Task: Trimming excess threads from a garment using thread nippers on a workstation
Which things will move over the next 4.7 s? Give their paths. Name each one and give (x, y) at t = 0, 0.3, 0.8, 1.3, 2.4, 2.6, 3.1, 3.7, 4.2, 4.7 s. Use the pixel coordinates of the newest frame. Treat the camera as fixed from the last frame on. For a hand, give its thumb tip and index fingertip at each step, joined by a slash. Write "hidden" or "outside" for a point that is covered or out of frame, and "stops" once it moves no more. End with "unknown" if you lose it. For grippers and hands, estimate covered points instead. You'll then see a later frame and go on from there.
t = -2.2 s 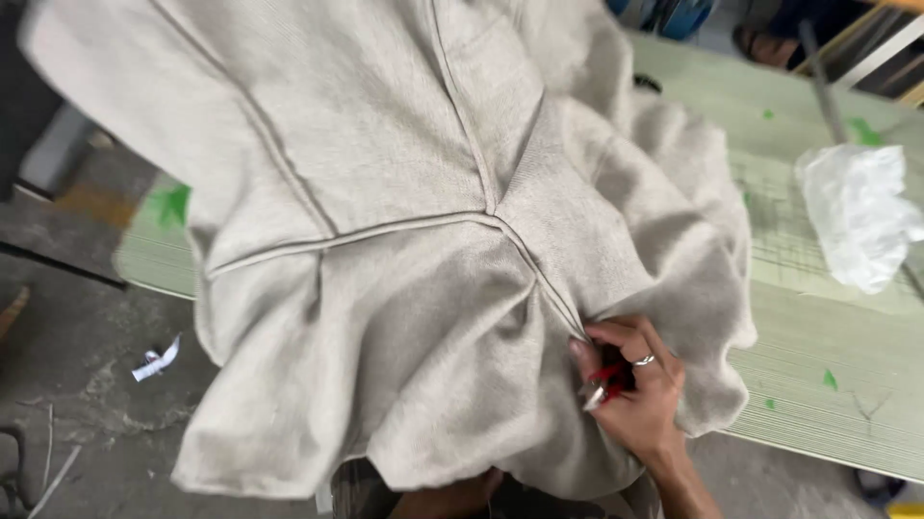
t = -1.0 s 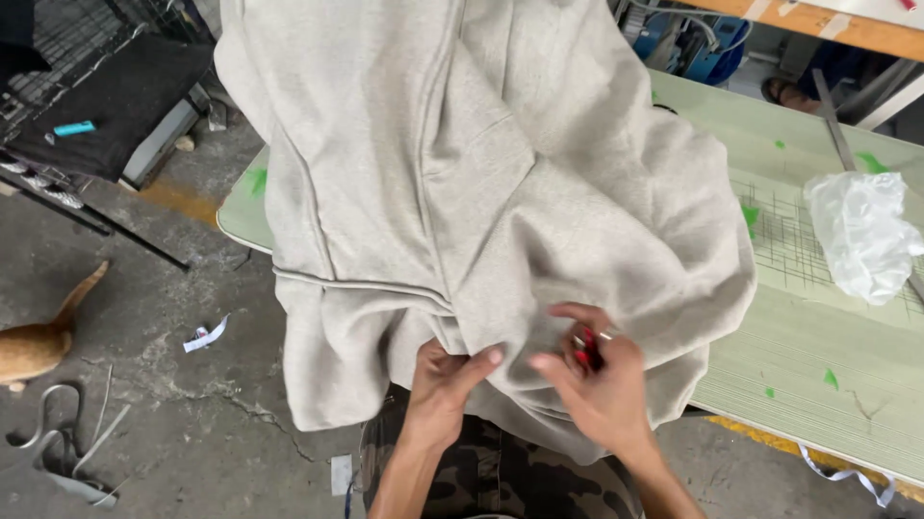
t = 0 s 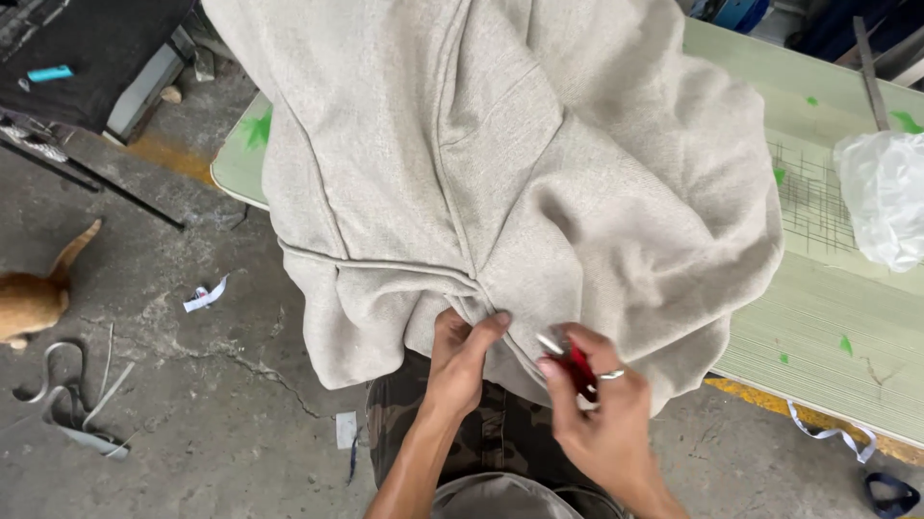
light grey fabric garment with piping: (498, 187) (497, 192) (499, 197) (510, 199) (510, 199) (509, 202) (509, 199) (505, 188) stops
red thread nippers: (573, 365) (554, 350) (551, 349) (549, 348) (540, 343) (540, 345) (544, 342) (546, 343) (543, 338) (546, 334)
left hand: (508, 316)/(497, 338) (512, 309)/(490, 339) (511, 309)/(476, 344) (515, 310)/(473, 347) (509, 314)/(482, 349) (512, 313)/(484, 347) (512, 311)/(492, 338) (506, 322)/(462, 340) (505, 319)/(458, 347) (501, 322)/(456, 349)
right hand: (548, 355)/(559, 322) (535, 352)/(550, 321) (533, 349)/(546, 317) (529, 344)/(546, 315) (520, 337)/(538, 310) (520, 336)/(539, 311) (523, 336)/(540, 312) (524, 333)/(535, 306) (520, 334)/(532, 306) (518, 338)/(525, 304)

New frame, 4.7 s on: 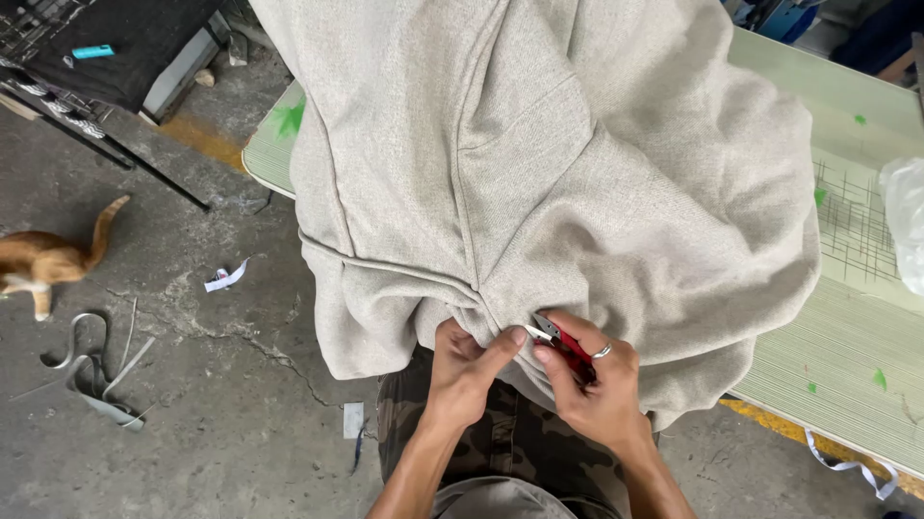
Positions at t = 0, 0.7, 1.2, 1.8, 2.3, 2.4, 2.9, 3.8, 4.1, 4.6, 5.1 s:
light grey fabric garment with piping: (531, 199) (529, 200) (531, 197) (531, 176) (525, 175) (528, 181) (520, 188) stops
red thread nippers: (566, 347) (550, 347) (550, 352) (555, 343) (568, 361) (565, 377) (553, 374) (552, 357) (551, 359) (570, 367) (555, 353)
left hand: (520, 331)/(473, 355) (517, 329)/(495, 347) (518, 332)/(503, 344) (514, 314)/(500, 316) (511, 316)/(505, 323) (520, 312)/(500, 327) (514, 315)/(478, 355) (513, 315)/(495, 340) (513, 313)/(484, 347) (500, 305)/(504, 306) (501, 299)/(462, 356)
right hand: (537, 349)/(546, 316) (531, 347)/(548, 321) (531, 348)/(547, 323) (529, 332)/(544, 303) (535, 335)/(555, 306) (534, 340)/(552, 315) (528, 345)/(541, 314) (525, 340)/(540, 314) (527, 339)/(547, 315) (534, 352)/(560, 319) (531, 336)/(548, 308)

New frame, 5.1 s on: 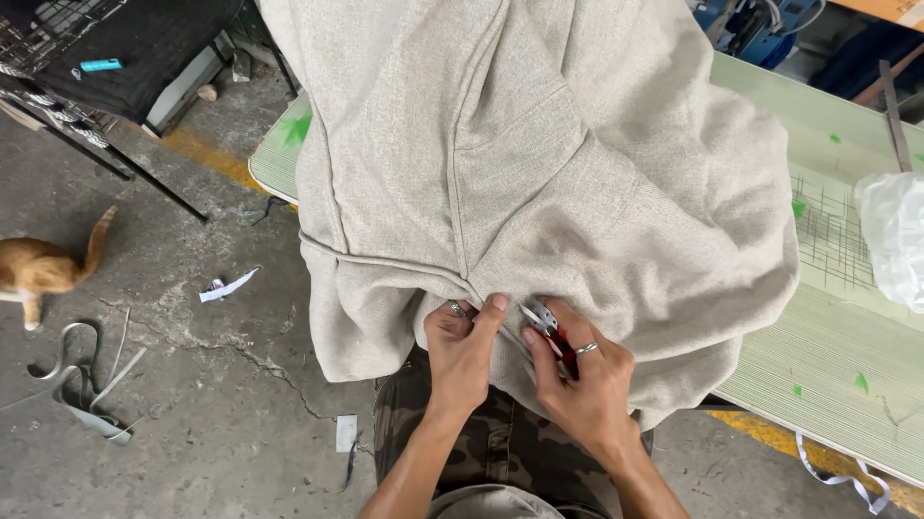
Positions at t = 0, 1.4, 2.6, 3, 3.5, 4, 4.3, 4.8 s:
red thread nippers: (554, 337) (555, 337) (833, 353) (815, 356) (798, 364) stops
left hand: (502, 296)/(464, 350) (503, 296)/(487, 329) (487, 303)/(492, 315) (474, 296)/(484, 310) (504, 296)/(480, 332) (505, 290)/(494, 315) (504, 291)/(496, 315) (496, 289)/(461, 340)
right hand: (530, 331)/(546, 303) (530, 329)/(543, 303) (837, 359)/(840, 338) (827, 354)/(839, 333) (519, 311)/(519, 316) (525, 318)/(516, 297) (522, 315)/(515, 320) (564, 399)/(570, 412)

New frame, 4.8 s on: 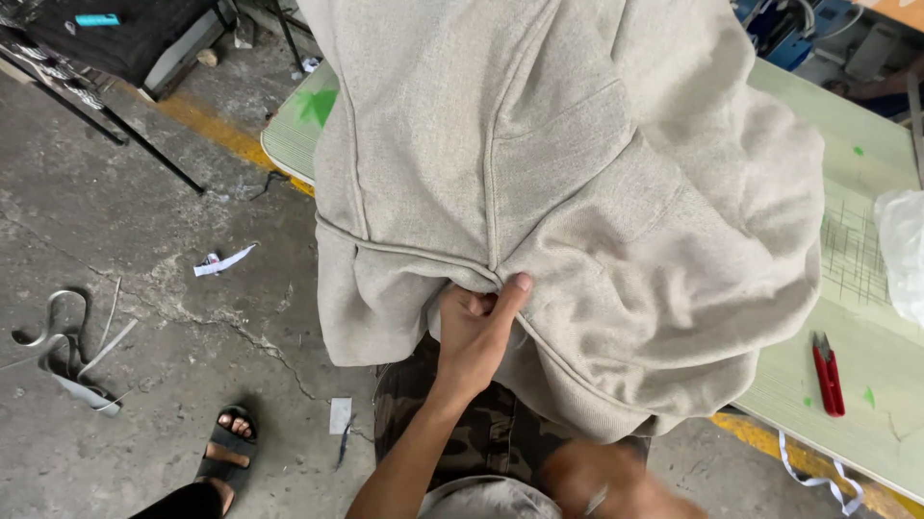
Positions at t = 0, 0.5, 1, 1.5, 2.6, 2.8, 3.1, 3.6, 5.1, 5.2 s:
red thread nippers: (827, 376) (827, 376) (827, 376) (845, 369) (654, 386) (650, 388) (627, 328) (580, 355) (602, 346) (599, 347)
left hand: (527, 282)/(488, 333) (520, 291)/(493, 335) (532, 295)/(494, 345) (499, 323)/(493, 334) (495, 335)/(498, 330) (516, 318)/(513, 333) (518, 315)/(491, 349) (519, 304)/(476, 348) (533, 326)/(491, 346) (539, 324)/(494, 357)
right hand: (595, 400)/(599, 413) (530, 321)/(545, 311) (558, 322)/(561, 332) (829, 404)/(824, 410) (600, 373)/(617, 349) (579, 349)/(605, 321) (578, 317)/(603, 289) (555, 358)/(570, 330) (563, 346)/(580, 321) (563, 347)/(582, 325)

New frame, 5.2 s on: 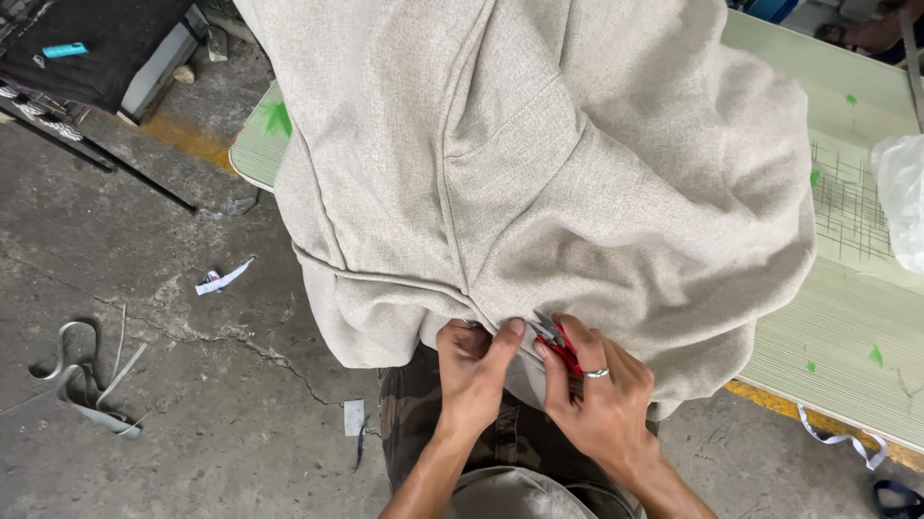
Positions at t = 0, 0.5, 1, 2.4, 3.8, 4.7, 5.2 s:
light grey fabric garment with piping: (517, 195) (517, 192) (518, 196) (520, 191) (539, 197) (516, 202) (518, 206)
red thread nippers: (562, 346) (562, 341) (568, 338) (819, 386) (872, 350) stops
left hand: (520, 320)/(477, 358) (521, 321)/(480, 356) (521, 323)/(479, 350) (480, 356)/(439, 345) (515, 315)/(510, 323) (505, 332)/(468, 383) (506, 339)/(486, 370)
right hand: (542, 343)/(559, 318) (546, 339)/(558, 315) (545, 340)/(559, 314) (784, 370)/(809, 358) (546, 320)/(551, 339) (552, 328)/(546, 323) (552, 328)/(555, 320)

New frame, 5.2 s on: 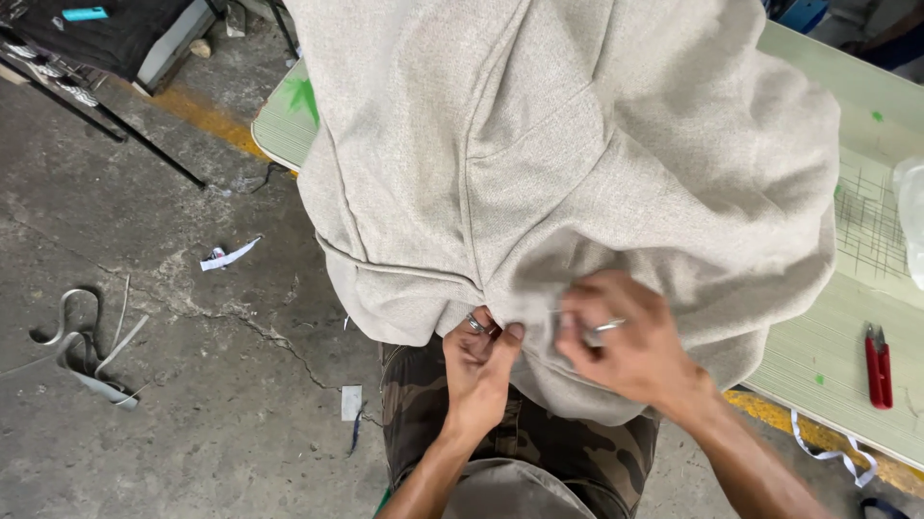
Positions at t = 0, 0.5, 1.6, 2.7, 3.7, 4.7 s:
light grey fabric garment with piping: (546, 195) (545, 193) (536, 185) (609, 160) (601, 169) (637, 193)
red thread nippers: (878, 368) (878, 368) (878, 368) (878, 368) (878, 368) (803, 446)
left hand: (523, 327)/(502, 357) (536, 324)/(526, 343) (519, 351)/(494, 334) (742, 313)/(742, 303) (745, 336)/(751, 335) (776, 375)/(770, 367)
right hand: (570, 319)/(574, 311) (561, 328)/(571, 313) (678, 392)/(648, 397) (901, 94)/(879, 80) (778, 331)/(788, 327) (805, 420)/(831, 405)

